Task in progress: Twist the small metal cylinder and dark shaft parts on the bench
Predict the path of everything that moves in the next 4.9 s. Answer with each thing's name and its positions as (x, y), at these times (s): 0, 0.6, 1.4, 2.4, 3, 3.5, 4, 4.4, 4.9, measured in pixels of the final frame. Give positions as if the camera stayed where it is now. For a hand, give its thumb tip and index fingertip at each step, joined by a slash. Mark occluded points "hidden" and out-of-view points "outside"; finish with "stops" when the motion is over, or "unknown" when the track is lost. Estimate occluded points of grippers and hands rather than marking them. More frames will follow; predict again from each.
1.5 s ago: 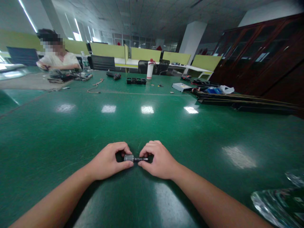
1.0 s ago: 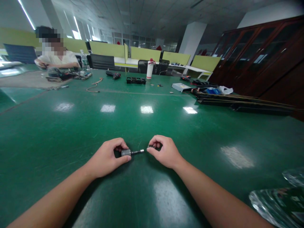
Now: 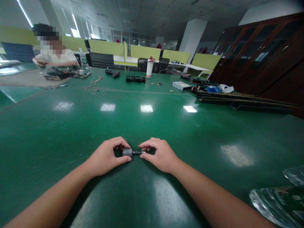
dark coil spring: (144, 153) (139, 155) (139, 155) (143, 151) (147, 149) (146, 148) (139, 154) stops
left hand: (130, 158)/(129, 151) (131, 159)/(131, 153) (132, 159)/(130, 154) (131, 153)/(131, 149) (129, 150)/(129, 146) (129, 150)/(128, 146) (132, 156)/(132, 151) (132, 152)/(133, 151) (133, 153)/(132, 151)
right hand: (141, 156)/(138, 149) (142, 160)/(136, 154) (138, 159)/(135, 155) (141, 155)/(141, 153) (144, 152)/(144, 151) (142, 152)/(142, 150) (139, 157)/(137, 153) stops

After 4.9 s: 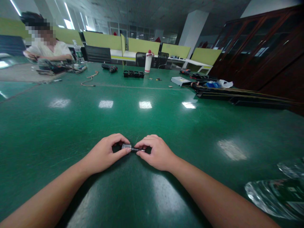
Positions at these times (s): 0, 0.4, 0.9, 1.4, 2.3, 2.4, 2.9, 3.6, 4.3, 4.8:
dark coil spring: (136, 149) (136, 150) (137, 150) (137, 149) (137, 150) (137, 150) (146, 146) (136, 149) (138, 150) (137, 151)
left hand: (131, 149)/(130, 147) (130, 149)/(130, 147) (131, 149)/(131, 147) (131, 149)/(130, 147) (131, 150)/(129, 147) (131, 149)/(129, 147) (129, 147)/(127, 146) (130, 150)/(129, 146) (132, 152)/(130, 149) (130, 155)/(129, 150)
right hand: (138, 153)/(135, 151) (138, 153)/(135, 151) (137, 153)/(135, 151) (138, 154)/(135, 151) (140, 153)/(137, 151) (139, 155)/(137, 151) (146, 148)/(145, 147) (139, 151)/(138, 150) (137, 154)/(134, 151) (137, 155)/(134, 152)

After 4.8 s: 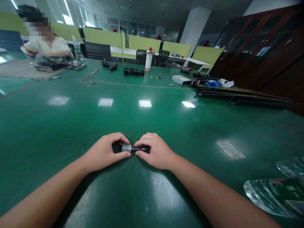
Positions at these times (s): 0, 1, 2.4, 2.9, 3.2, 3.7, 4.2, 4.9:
metal cylinder with dark shaft: (129, 148) (129, 148) (129, 148) (127, 148) (124, 144) (128, 147) stops
dark coil spring: (137, 149) (137, 149) (137, 149) (141, 148) (146, 142) (136, 147) stops
left hand: (130, 153)/(129, 147) (130, 152)/(129, 146) (130, 152)/(127, 148) (129, 151)/(126, 147) (126, 148)/(123, 144) (130, 153)/(127, 147) stops
right hand: (136, 153)/(134, 150) (137, 153)/(134, 149) (136, 155)/(135, 150) (139, 151)/(138, 149) (144, 145)/(143, 144) (138, 151)/(134, 147) (137, 153)/(133, 149) (136, 154)/(134, 150)

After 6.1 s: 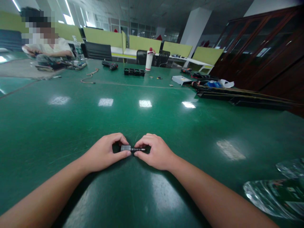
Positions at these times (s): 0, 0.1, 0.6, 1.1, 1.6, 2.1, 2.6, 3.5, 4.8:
dark coil spring: (136, 149) (136, 150) (137, 149) (137, 149) (139, 148) (148, 140) (136, 149) stops
right hand: (135, 154)/(135, 150) (135, 154)/(135, 151) (135, 153)/(135, 151) (135, 153)/(135, 150) (140, 151)/(138, 149) (148, 143)/(145, 142) (139, 151)/(135, 148) (136, 155)/(134, 151) (136, 154)/(134, 150)

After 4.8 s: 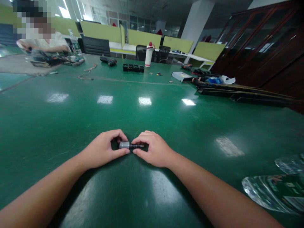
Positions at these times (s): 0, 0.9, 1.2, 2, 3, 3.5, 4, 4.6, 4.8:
dark coil spring: (135, 146) (135, 146) (135, 146) (135, 146) (141, 143) (140, 143) (135, 145) stops
right hand: (135, 151)/(132, 147) (135, 151)/(132, 147) (134, 152)/(132, 147) (134, 151)/(132, 147) (141, 146)/(139, 145) (139, 146)/(137, 144) (135, 148)/(133, 145) (134, 151)/(131, 146) (133, 152)/(131, 146)

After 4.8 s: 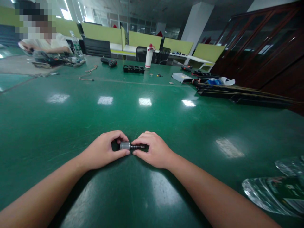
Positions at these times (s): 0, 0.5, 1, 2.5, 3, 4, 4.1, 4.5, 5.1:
dark coil spring: (135, 147) (136, 147) (144, 143) (136, 146) (136, 146) (138, 146) (140, 145) (147, 139) (144, 142)
left hand: (129, 151)/(128, 145) (128, 151)/(127, 145) (127, 147)/(125, 143) (127, 152)/(127, 145) (127, 151)/(128, 145) (128, 151)/(127, 146) (128, 151)/(128, 145) (126, 145)/(125, 142) (126, 146)/(126, 141)
right hand: (134, 153)/(131, 147) (135, 151)/(135, 147) (142, 146)/(142, 144) (135, 150)/(132, 146) (135, 151)/(132, 146) (137, 149)/(137, 147) (138, 149)/(137, 146) (145, 141)/(144, 140) (141, 144)/(138, 141)

